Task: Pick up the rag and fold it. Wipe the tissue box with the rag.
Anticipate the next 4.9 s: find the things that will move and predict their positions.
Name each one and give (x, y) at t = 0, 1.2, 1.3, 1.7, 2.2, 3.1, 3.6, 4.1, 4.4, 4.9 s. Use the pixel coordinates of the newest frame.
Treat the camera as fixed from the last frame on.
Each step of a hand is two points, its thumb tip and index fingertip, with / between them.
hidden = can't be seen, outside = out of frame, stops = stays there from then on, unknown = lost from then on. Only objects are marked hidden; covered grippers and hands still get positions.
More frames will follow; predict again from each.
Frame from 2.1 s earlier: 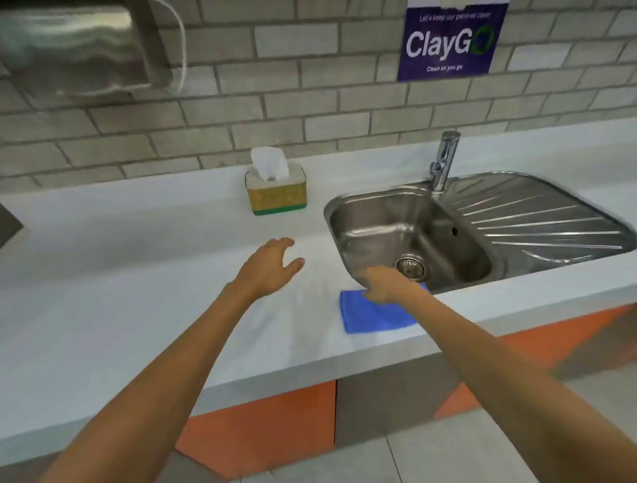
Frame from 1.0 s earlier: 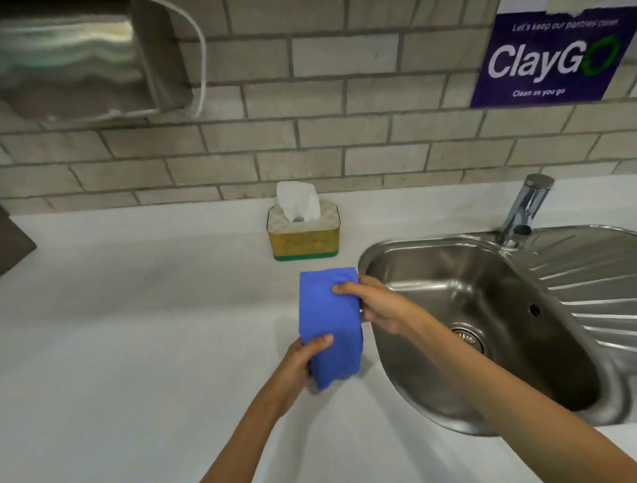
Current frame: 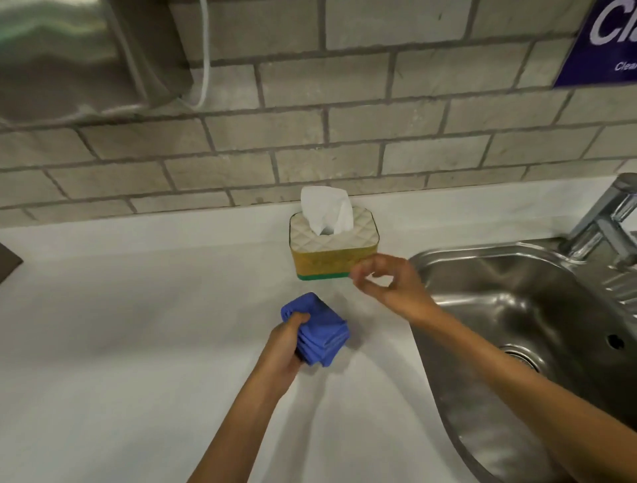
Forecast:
blue cloth rag: (317, 329) (280, 297) (278, 313) (273, 345) (256, 331) (314, 287) (336, 301) (336, 294) (357, 301) (338, 298)
yellow and green tissue box: (334, 245) (334, 267) (335, 276) (336, 294) (332, 288) (352, 297) (350, 293) (347, 289) stops
left hand: (306, 317)/(319, 322) (273, 291)/(278, 293) (273, 305)/(278, 306) (267, 333)/(273, 331) (247, 318)/(261, 324) (298, 298)/(300, 267) (322, 318)/(334, 295) (320, 308)/(331, 290) (347, 310)/(358, 298) (332, 302)/(340, 292)
right hand: (352, 284)/(349, 273) (369, 272)/(372, 238) (368, 287)/(371, 247) (374, 313)/(372, 249) (371, 301)/(363, 244) (384, 279)/(369, 287) (386, 275)/(374, 282) (378, 274)/(367, 279) stops

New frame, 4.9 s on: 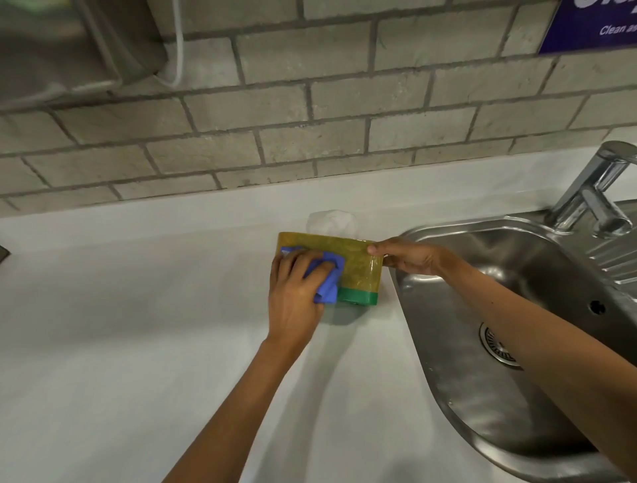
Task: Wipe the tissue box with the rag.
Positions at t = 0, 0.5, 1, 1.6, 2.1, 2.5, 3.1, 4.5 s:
blue cloth rag: (324, 274) (307, 272) (280, 279) (312, 268) (343, 266) (331, 279) (318, 326) (278, 334)
yellow and green tissue box: (334, 267) (333, 271) (329, 270) (336, 271) (325, 272) (329, 270) (334, 284) (332, 292)
left hand: (319, 278)/(327, 268) (299, 280)/(308, 261) (275, 297)/(279, 265) (334, 284)/(306, 269) (348, 283)/(340, 261) (336, 288)/(331, 267) (307, 304)/(309, 303) (274, 310)/(279, 308)
right hand: (365, 250)/(357, 256) (367, 251)/(357, 257) (364, 252)/(354, 256) (364, 259)/(356, 264) (362, 260)/(354, 263) (360, 259)/(362, 246) (344, 323)/(374, 249) (356, 330)/(361, 233)

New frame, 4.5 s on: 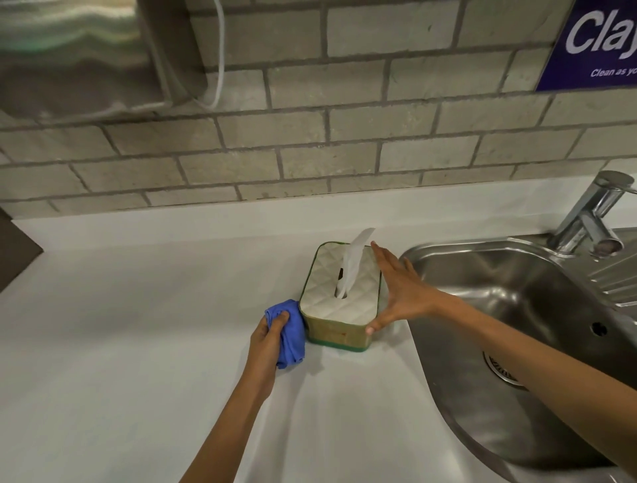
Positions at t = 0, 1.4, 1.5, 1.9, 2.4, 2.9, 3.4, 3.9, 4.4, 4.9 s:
blue cloth rag: (289, 334) (344, 249) (350, 259) (351, 263) (311, 249) (312, 250) (294, 307) (287, 319) (293, 325) (283, 314)
yellow and green tissue box: (341, 297) (352, 258) (347, 257) (344, 258) (342, 260) (345, 263) (331, 283) (335, 286) (340, 286) (341, 288)
left hand: (286, 311)/(291, 310) (351, 264)/(340, 240) (351, 278)/(345, 253) (350, 286)/(347, 260) (315, 249)/(303, 241) (319, 247)/(307, 242) (285, 284)/(292, 293) (279, 296)/(285, 305) (283, 301)/(290, 308) (280, 292)/(284, 300)
right hand: (363, 331)/(370, 243) (366, 235)/(360, 254) (368, 236)/(359, 253) (364, 239)/(355, 249) (357, 242)/(351, 252) (356, 247)/(346, 250) (312, 292)/(323, 272) (325, 296)/(335, 281) (390, 268)/(381, 276) (382, 308)/(386, 276)

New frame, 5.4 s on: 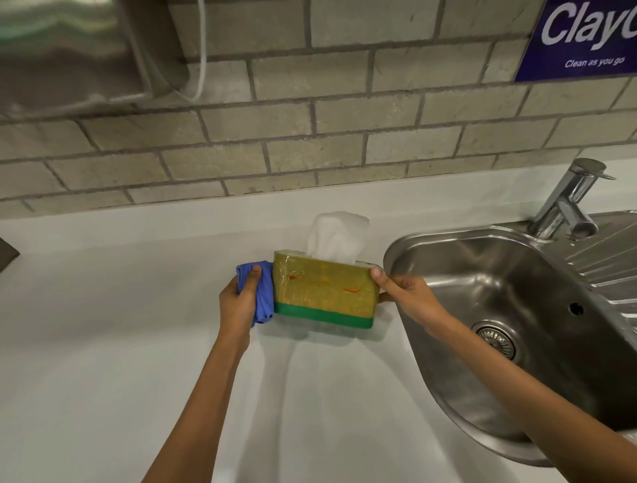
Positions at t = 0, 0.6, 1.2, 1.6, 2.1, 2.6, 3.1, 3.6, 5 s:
blue cloth rag: (260, 291) (268, 281) (356, 282) (351, 287) (289, 281) (279, 278) (279, 268) (340, 284) (293, 335)
yellow and green tissue box: (326, 288) (332, 276) (329, 279) (326, 281) (330, 283) (327, 283) (328, 282) (321, 279) (325, 283)
left hand: (258, 267)/(263, 279) (265, 258)/(269, 272) (357, 304)/(351, 283) (352, 310)/(347, 289) (291, 289)/(286, 277) (277, 283)/(269, 271) (272, 259)/(264, 259) (348, 309)/(340, 283) (286, 310)/(289, 317)
right hand: (373, 273)/(363, 289) (365, 254)/(362, 255) (363, 258)/(358, 254) (361, 260)/(354, 254) (360, 263)/(353, 254) (360, 265)/(352, 252) (359, 264)/(352, 253) (357, 266)/(352, 253) (372, 280)/(372, 265)

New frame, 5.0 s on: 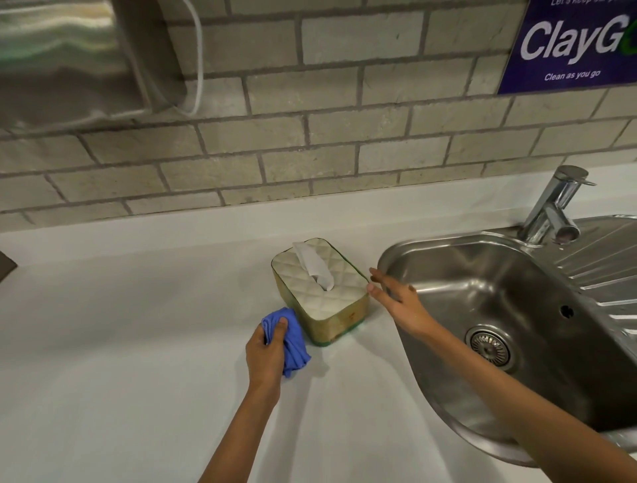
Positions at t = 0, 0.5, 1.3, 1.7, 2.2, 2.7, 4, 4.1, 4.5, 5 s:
blue cloth rag: (289, 341) (276, 315) (263, 280) (314, 260) (316, 275) (288, 263) (262, 310) (264, 325) (275, 360) (278, 369)
yellow and green tissue box: (320, 290) (321, 295) (309, 275) (312, 272) (311, 271) (312, 272) (310, 296) (314, 303) (320, 320) (330, 321)
left hand: (282, 317)/(285, 323) (267, 292)/(273, 299) (261, 261)/(261, 273) (318, 267)/(310, 250) (314, 284)/(310, 268) (289, 273)/(282, 262) (253, 290)/(255, 294) (256, 307)/(259, 309) (265, 350)/(273, 353) (263, 366)/(272, 368)
right hand: (366, 285)/(365, 271) (354, 285)/(353, 272) (332, 248)/(328, 246) (331, 244)/(325, 241) (332, 244)/(325, 241) (331, 245)/(325, 242) (330, 280)/(326, 269) (331, 301)/(327, 285) (342, 349)/(334, 332) (360, 354)/(352, 329)

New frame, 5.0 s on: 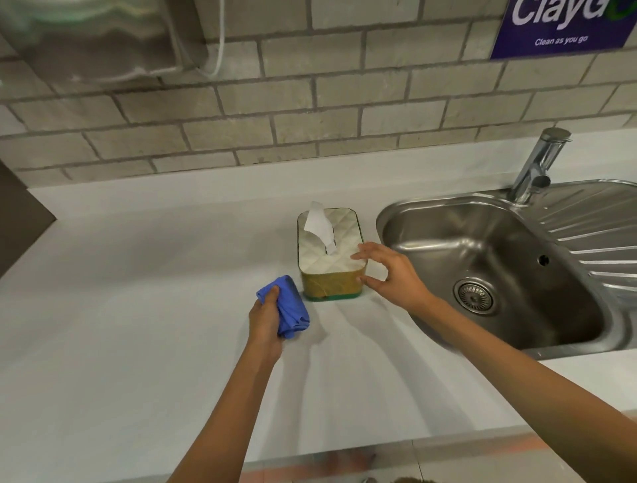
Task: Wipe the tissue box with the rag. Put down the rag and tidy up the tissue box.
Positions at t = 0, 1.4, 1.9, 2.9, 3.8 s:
blue cloth rag: (288, 306) (453, 314) (450, 383) (469, 390) (469, 390)
yellow and green tissue box: (331, 254) (331, 254) (331, 254) (331, 254) (321, 210)
left hand: (277, 286)/(284, 290) (423, 279)/(439, 287) (414, 353)/(413, 365) (317, 280)/(324, 274) (287, 206)/(299, 207)
right hand: (357, 278)/(351, 258) (515, 304)/(501, 300) (517, 369)/(523, 369) (377, 213)/(377, 212) (350, 207)/(360, 198)

